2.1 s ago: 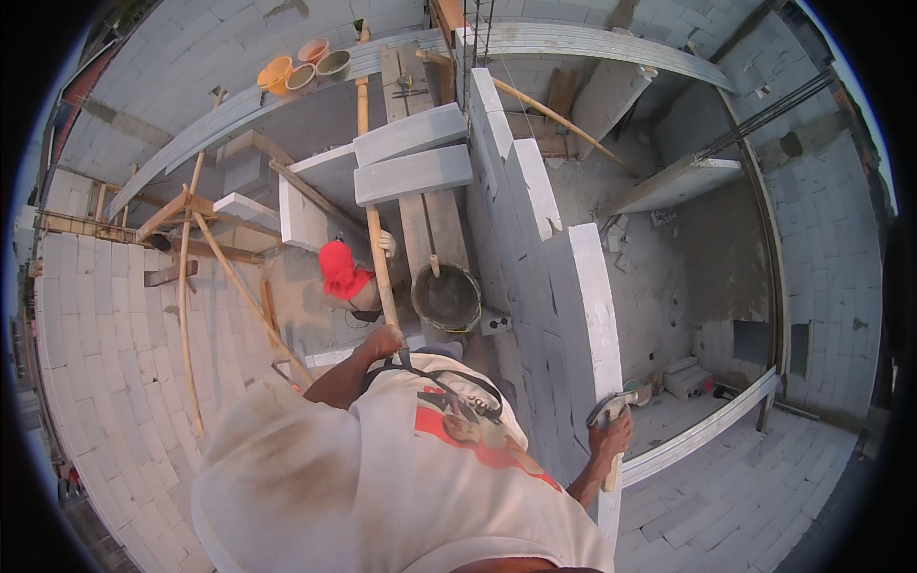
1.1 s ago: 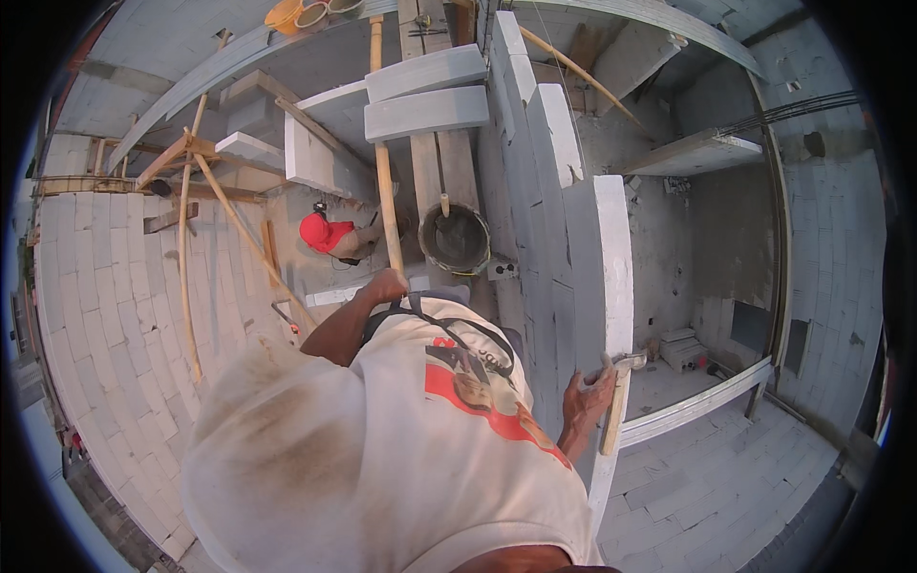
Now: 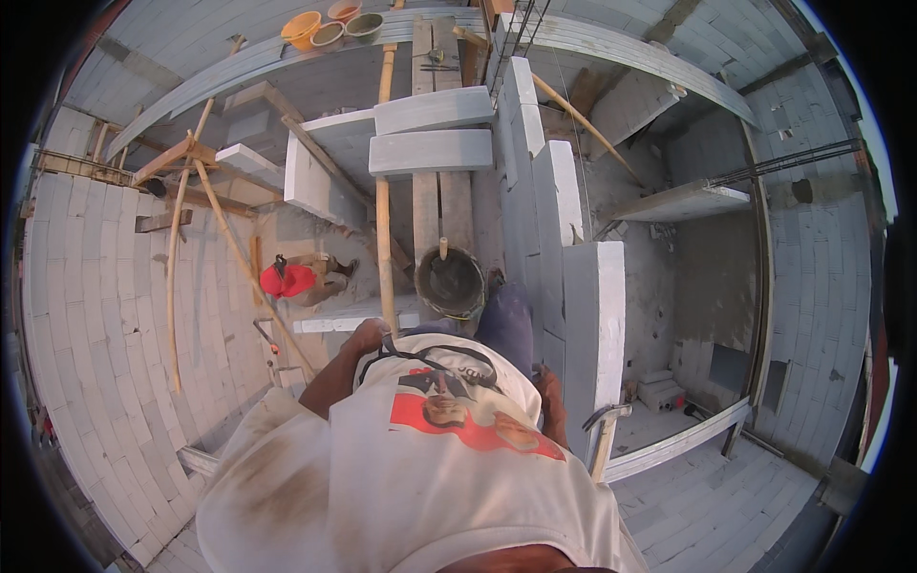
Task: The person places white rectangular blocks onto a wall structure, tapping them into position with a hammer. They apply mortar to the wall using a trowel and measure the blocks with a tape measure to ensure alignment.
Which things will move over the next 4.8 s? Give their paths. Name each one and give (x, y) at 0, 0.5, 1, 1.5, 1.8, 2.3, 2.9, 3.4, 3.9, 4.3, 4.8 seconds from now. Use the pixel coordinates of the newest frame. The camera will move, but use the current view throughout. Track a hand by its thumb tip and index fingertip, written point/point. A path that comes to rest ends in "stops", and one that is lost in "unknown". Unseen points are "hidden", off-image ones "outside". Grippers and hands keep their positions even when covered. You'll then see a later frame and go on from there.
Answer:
left hand: (385, 336)/(388, 332) (379, 325)/(377, 332) (389, 193)/(390, 191) (354, 230)/(355, 231) (364, 199)/(364, 205) (369, 159)/(370, 163) (357, 172)/(359, 177) (403, 148)/(397, 146) (440, 126)/(424, 106) (444, 118)/(424, 102) (446, 127)/(429, 109)
right hand: (527, 376)/(531, 366) (522, 351)/(526, 342) (515, 285)/(518, 279) (514, 204)/(514, 205) (515, 214)/(517, 215) (520, 198)/(521, 199) (502, 173)/(507, 181) (459, 154)/(481, 143) (471, 118)/(487, 108) (478, 91)/(486, 90) (440, 68)/(445, 56)

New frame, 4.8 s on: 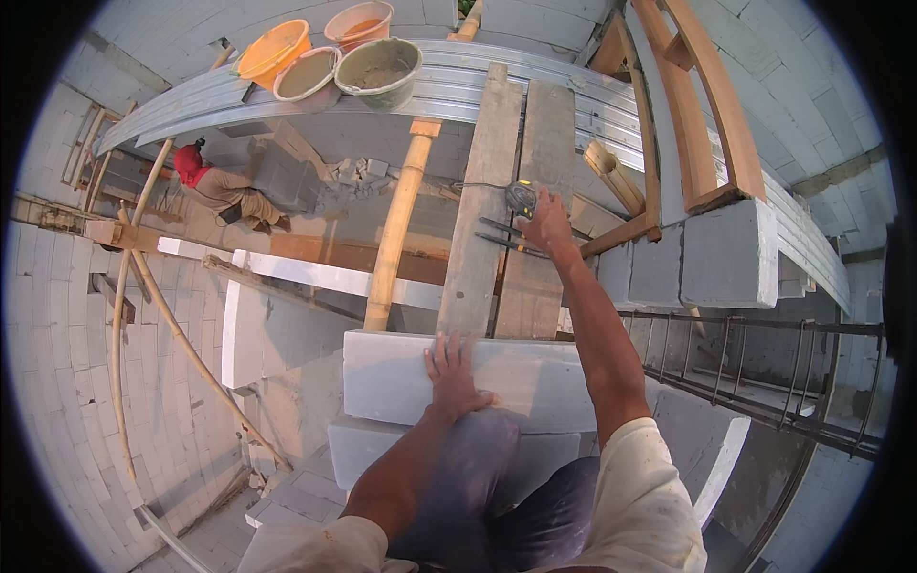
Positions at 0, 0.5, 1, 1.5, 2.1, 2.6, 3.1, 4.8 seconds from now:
yellow and black tape measure: (521, 199) (533, 242) (530, 495) (508, 517) outside outside outside outside
left hand: (495, 401)/(471, 342) (495, 403)/(465, 338) (484, 358)/(468, 319) (489, 492)/(505, 472) (566, 568)/(570, 544) (711, 425)/(703, 414) (567, 440)/(566, 429) (724, 526)/(718, 526)
right hand: (521, 225)/(540, 192) (523, 240)/(530, 222) (555, 473)/(525, 452) (488, 527)/(525, 500) (547, 572)/(590, 557) outside outside outside

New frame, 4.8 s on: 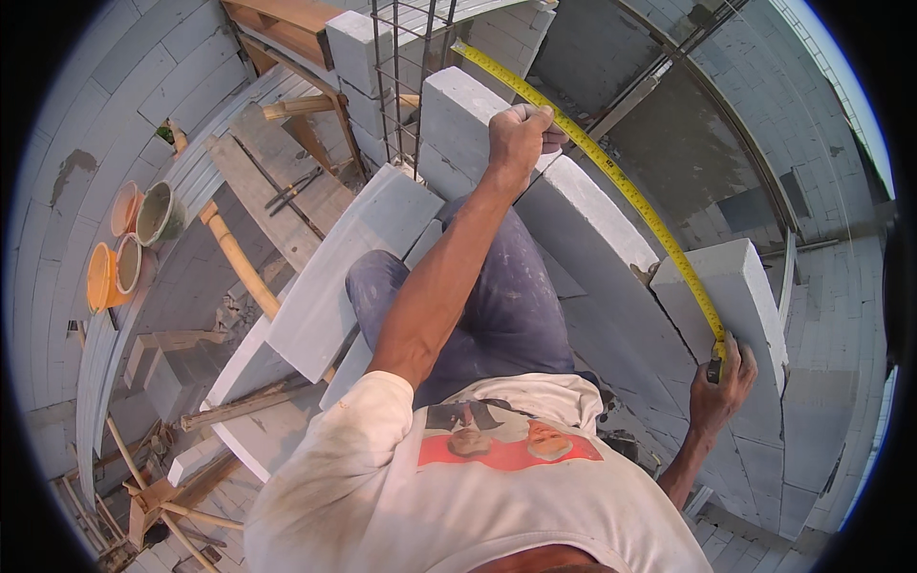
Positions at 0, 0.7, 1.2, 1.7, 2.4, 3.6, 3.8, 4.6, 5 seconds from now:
yellow and black tape measure: (716, 367) (685, 360) (682, 354) (683, 352) (683, 352) (704, 355) (704, 354) (703, 353) (612, 384)
left hand: (547, 109)/(554, 117) (510, 131)/(515, 136) (507, 134)/(507, 136) (505, 131)/(503, 134) (505, 130)/(504, 135) (517, 97)/(517, 105) (517, 97)/(512, 101) (516, 98)/(518, 109) (510, 159)/(510, 166)
right hand: (714, 368)/(731, 336) (685, 364)/(698, 330) (675, 359)/(690, 329) (675, 355)/(689, 326) (676, 355)/(690, 327) (693, 357)/(711, 328) (692, 355)/(712, 326) (693, 352)/(709, 324) (610, 388)/(620, 357)

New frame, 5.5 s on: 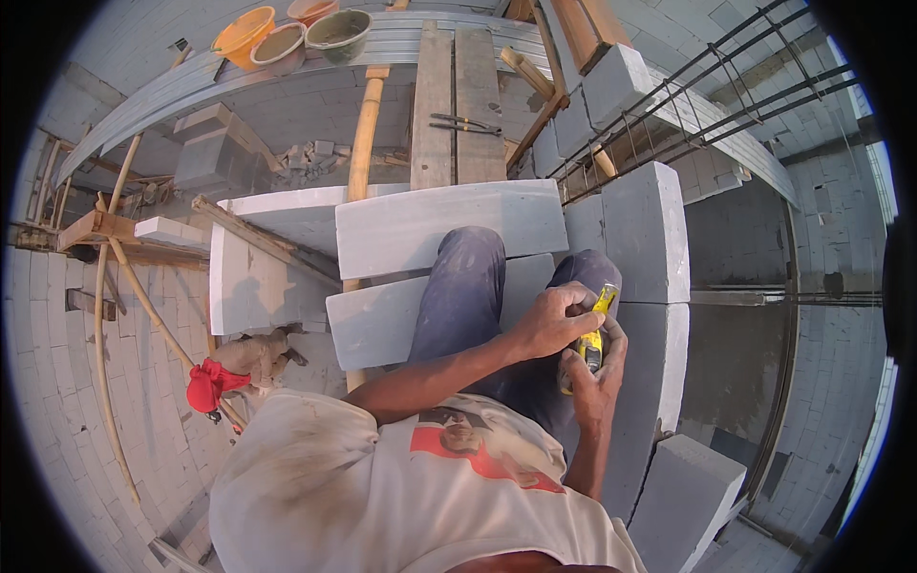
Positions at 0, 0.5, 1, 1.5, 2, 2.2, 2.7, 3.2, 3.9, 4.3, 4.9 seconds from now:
yellow and black tape measure: (590, 348) (493, 281) (498, 213) (487, 224) stops
mortar bucket with trowel: (507, 542) (507, 542) (507, 542) (507, 542) (507, 542) (507, 542) (507, 542) (507, 542) (471, 534) (522, 536) (544, 369)
left hand: (597, 317)/(593, 316) (498, 252)/(513, 264) (498, 238)/(489, 200) (491, 252)/(480, 208) (462, 382)/(446, 339) (431, 466)/(418, 418) (374, 486)/(359, 444) (380, 558)/(381, 470) (401, 555)/(389, 488) (409, 552)/(388, 490) (409, 560)/(379, 501)
right hand: (571, 354)/(601, 318) (523, 315)/(560, 267) (557, 344)/(585, 313) (547, 371)/(572, 334) (549, 474)/(590, 406) (522, 518)/(561, 458) outside outside (469, 556)/(458, 568) (484, 572)/outside (512, 469)/(531, 461)

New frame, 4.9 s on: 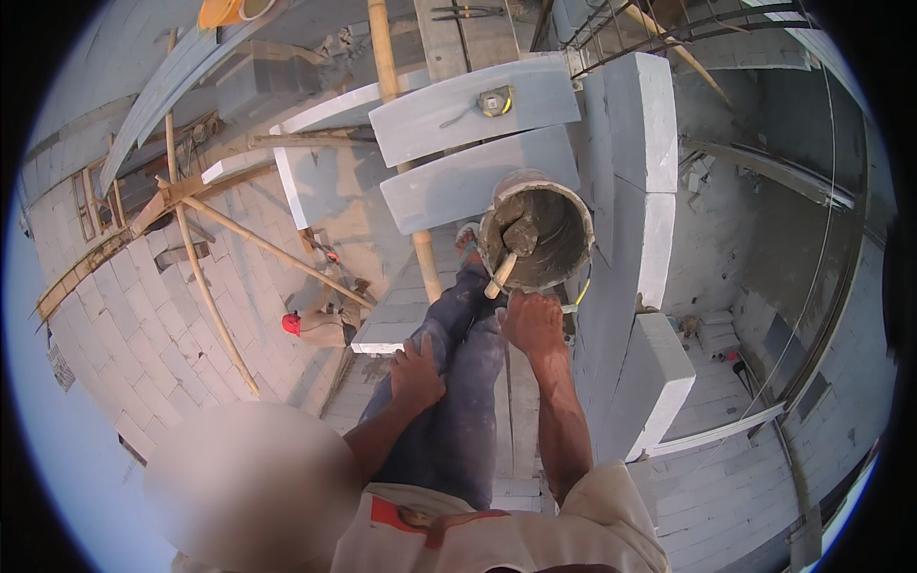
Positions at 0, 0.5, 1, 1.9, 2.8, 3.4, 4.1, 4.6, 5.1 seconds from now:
claw hammer with wooden handle: hidden hidden hidden (599, 545) (641, 551) (597, 423) hidden hidden (581, 4)
mortar bucket with trowel: (536, 235) (518, 165) stops
left hand: (441, 379)/(422, 335) (449, 380)/(428, 338) (438, 378)/(426, 342) (440, 382)/(438, 342) (378, 382)/(372, 378) (361, 367)/(357, 370) (378, 370)/(373, 365) (262, 174)/(259, 169) outside
right hand: (503, 313)/(520, 308) (474, 246)/(481, 214) (502, 437)/(510, 414) (588, 547)/(606, 542) (626, 536)/(636, 527) (593, 422)/(597, 432) (604, 366)/(607, 376) (604, 234)/(609, 248) (594, 103)/(603, 119)

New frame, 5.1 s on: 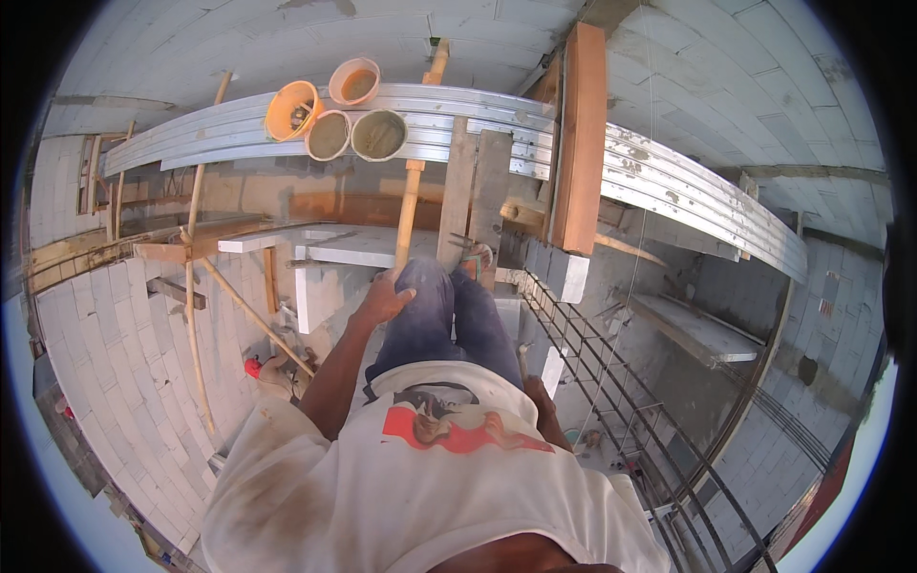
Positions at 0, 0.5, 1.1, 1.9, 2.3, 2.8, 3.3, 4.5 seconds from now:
claw hammer with wooden handle: (523, 358) (537, 260) (529, 212) (511, 115) (493, 117) (493, 117) (493, 117) hidden
left hand: (412, 291)/(394, 273) (434, 267)/(409, 242) (443, 252)/(420, 227) (455, 233)/(434, 230) (464, 229)/(444, 229) (460, 222)/(445, 223) (454, 213)/(438, 219) (465, 272)/(464, 287)
right hand: (515, 382)/(516, 388) (529, 286)/(529, 304) (528, 232)/(526, 243) (511, 136)/(524, 129) (494, 173)/(503, 170) (492, 216)/(485, 190) (494, 195)/(492, 190) (431, 273)/(420, 268)

